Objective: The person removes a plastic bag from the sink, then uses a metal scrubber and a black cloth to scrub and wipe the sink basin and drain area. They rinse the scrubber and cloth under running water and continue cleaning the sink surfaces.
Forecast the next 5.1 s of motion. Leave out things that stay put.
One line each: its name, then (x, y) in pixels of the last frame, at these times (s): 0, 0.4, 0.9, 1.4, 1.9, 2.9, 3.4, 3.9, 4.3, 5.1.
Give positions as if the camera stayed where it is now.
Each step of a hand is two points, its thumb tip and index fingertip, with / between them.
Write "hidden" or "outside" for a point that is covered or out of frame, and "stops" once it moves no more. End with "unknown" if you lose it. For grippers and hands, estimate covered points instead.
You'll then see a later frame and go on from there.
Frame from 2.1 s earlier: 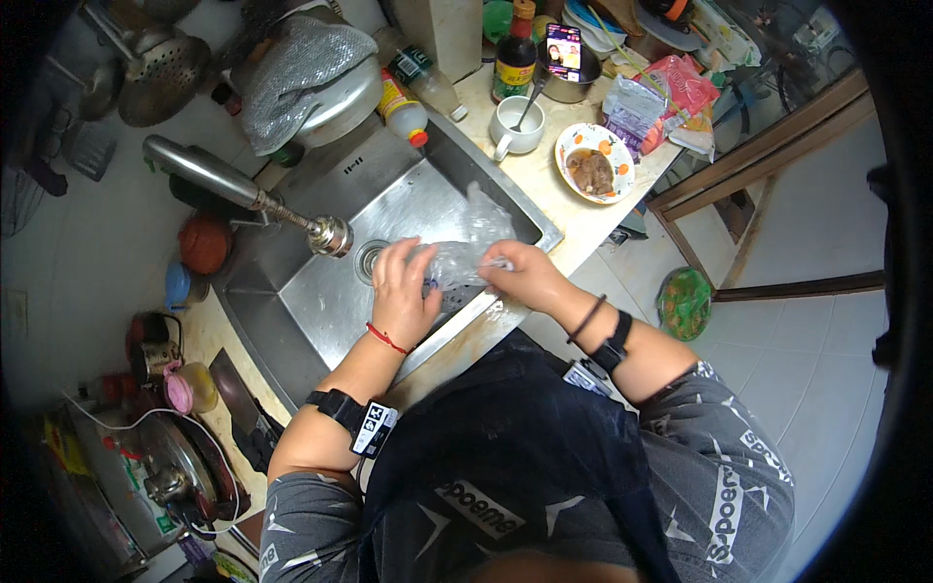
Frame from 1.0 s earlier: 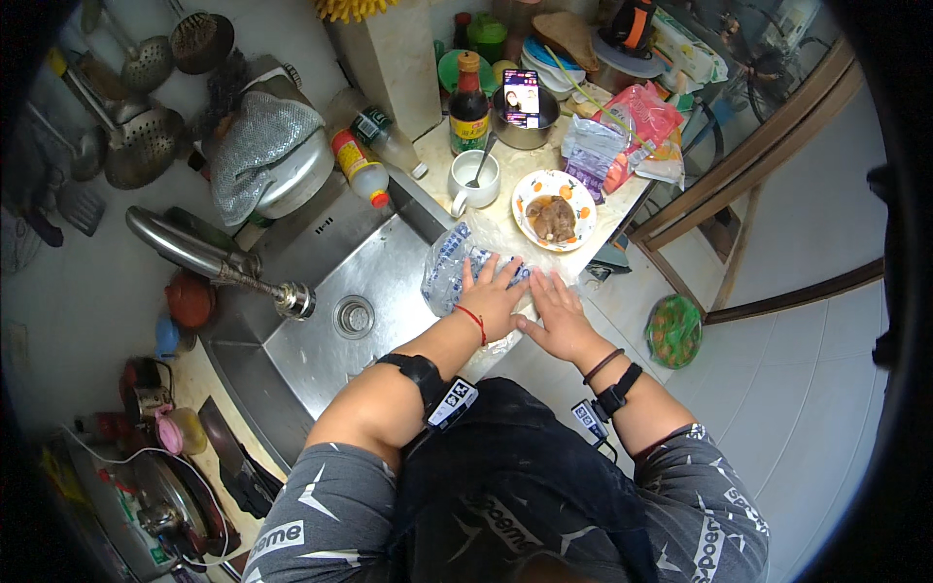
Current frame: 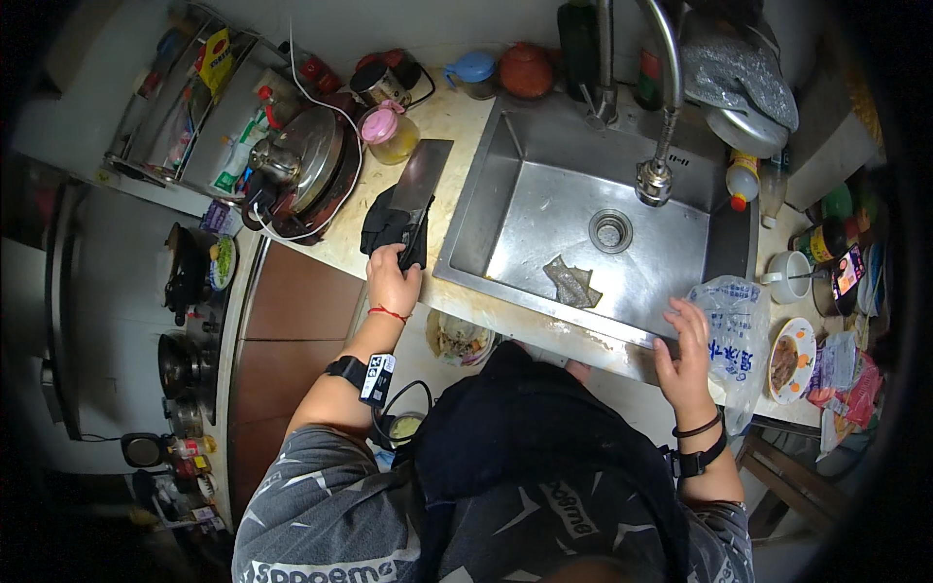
black cloth: (385, 224) (385, 224) (385, 224) (365, 209) (480, 245) (583, 287) (629, 292) (620, 233) (645, 254) (626, 246)
cleaver with black handle: (417, 189) (433, 185) (455, 136) stops
left hand: (416, 265)/(404, 247) (455, 240)/(439, 232) (449, 212)/(441, 178) (331, 208)/(347, 191) (434, 201)/(485, 207) (532, 226)/(554, 243) (602, 270)/(612, 249) (565, 186)/(568, 183) (587, 105)/(568, 90) (608, 175)/(605, 179)
right hand: (663, 345)/(669, 318) (603, 352)/(606, 329) (550, 346)/(551, 318) (532, 351)/(534, 323) (493, 246)/(506, 230) (645, 272)/(631, 268) (655, 257)/(643, 234) (665, 259)/(656, 254) (667, 224)/(656, 223) (660, 232)/(651, 222)

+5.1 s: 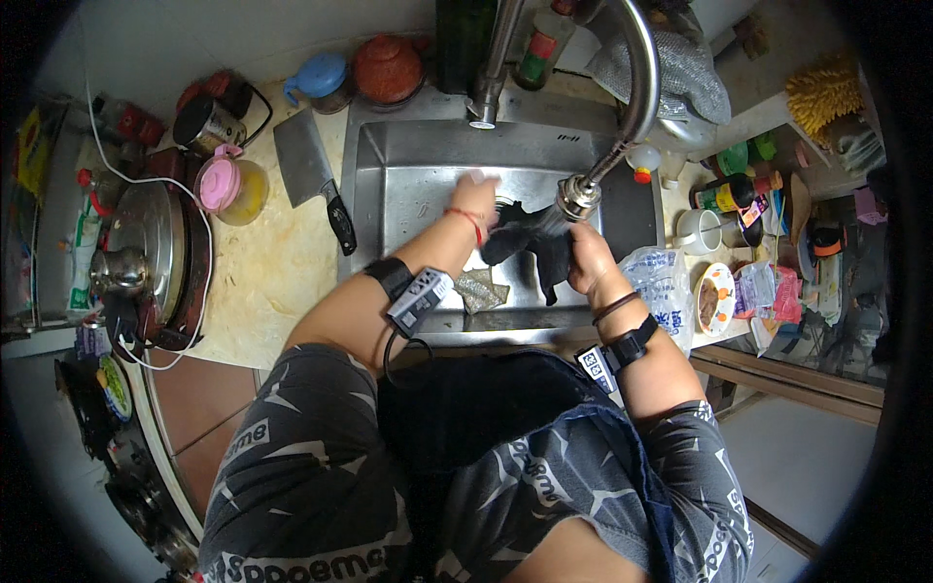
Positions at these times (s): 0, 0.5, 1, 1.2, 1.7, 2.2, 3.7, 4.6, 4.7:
black cloth: (531, 242) (537, 196) (538, 229) (534, 233) (562, 244) hidden (534, 225) (551, 229) (549, 228)
left hand: (493, 168)/(487, 171) (528, 195)/(539, 189) (519, 199)/(541, 205) (535, 207)/(547, 211) (573, 240)/(550, 208) (580, 236)/(570, 222) (560, 221)/(544, 226) (550, 204)/(549, 209) (542, 183)/(521, 174)
right hand: (565, 220)/(552, 211) (547, 228)/(552, 216) (543, 244)/(538, 217) (536, 238)/(534, 224) (565, 222)/(546, 225) (574, 217)/(555, 218) (550, 227)/(554, 219) (576, 213)/(569, 203) (578, 209)/(570, 200)

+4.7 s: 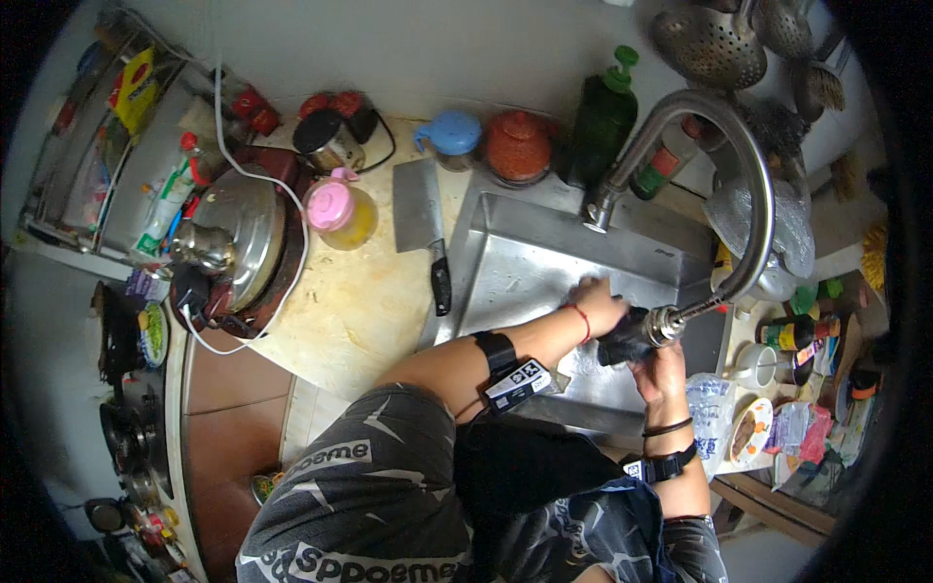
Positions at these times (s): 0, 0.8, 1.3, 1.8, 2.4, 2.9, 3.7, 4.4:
black cloth: (625, 337) (611, 356) (609, 341) (625, 353) (604, 334) (583, 340) (606, 356) hidden
left hand: (631, 292)/(613, 277) (574, 360)/(594, 301) (591, 322)/(583, 292) (614, 381)/(615, 308) (594, 312)/(593, 311) (620, 305)/(630, 328) (641, 321)/(649, 326) (597, 391)/(608, 378)
right hand: (656, 325)/(652, 315) (637, 357)/(639, 332) (652, 349)/(631, 343) (641, 337)/(618, 325) (609, 334)/(620, 323) (581, 356)/(585, 343) (600, 388)/(610, 374) (630, 327)/(584, 332)

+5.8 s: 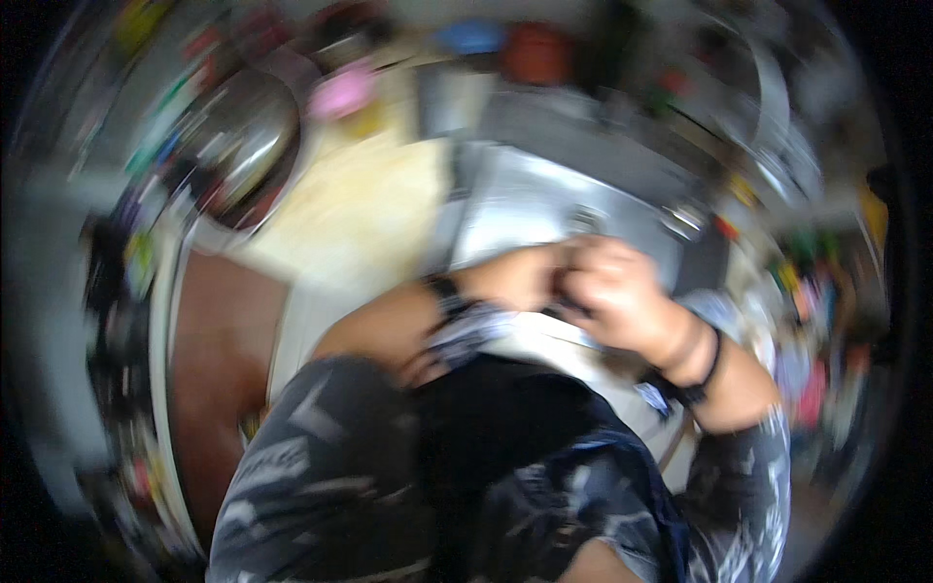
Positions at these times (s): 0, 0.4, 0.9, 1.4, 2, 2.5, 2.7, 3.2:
black cloth: (564, 289) (569, 280) (574, 272) (556, 280) (262, 385) (253, 401) (225, 427) (202, 459)
left hand: (577, 302)/(612, 269) (595, 240)/(606, 232) (556, 264)/(564, 247) (471, 253)/(467, 226) (217, 374)/(224, 340) (229, 402)/(229, 378) (211, 439)/(206, 414) (189, 482)/(190, 472)
right hand: (570, 306)/(561, 290) (548, 339)/(542, 329) (599, 288)/(615, 255) (660, 289)/(667, 282) (375, 427)/(365, 413) (289, 431)/(277, 418) (274, 402)/(271, 389) (287, 354)/(277, 346)

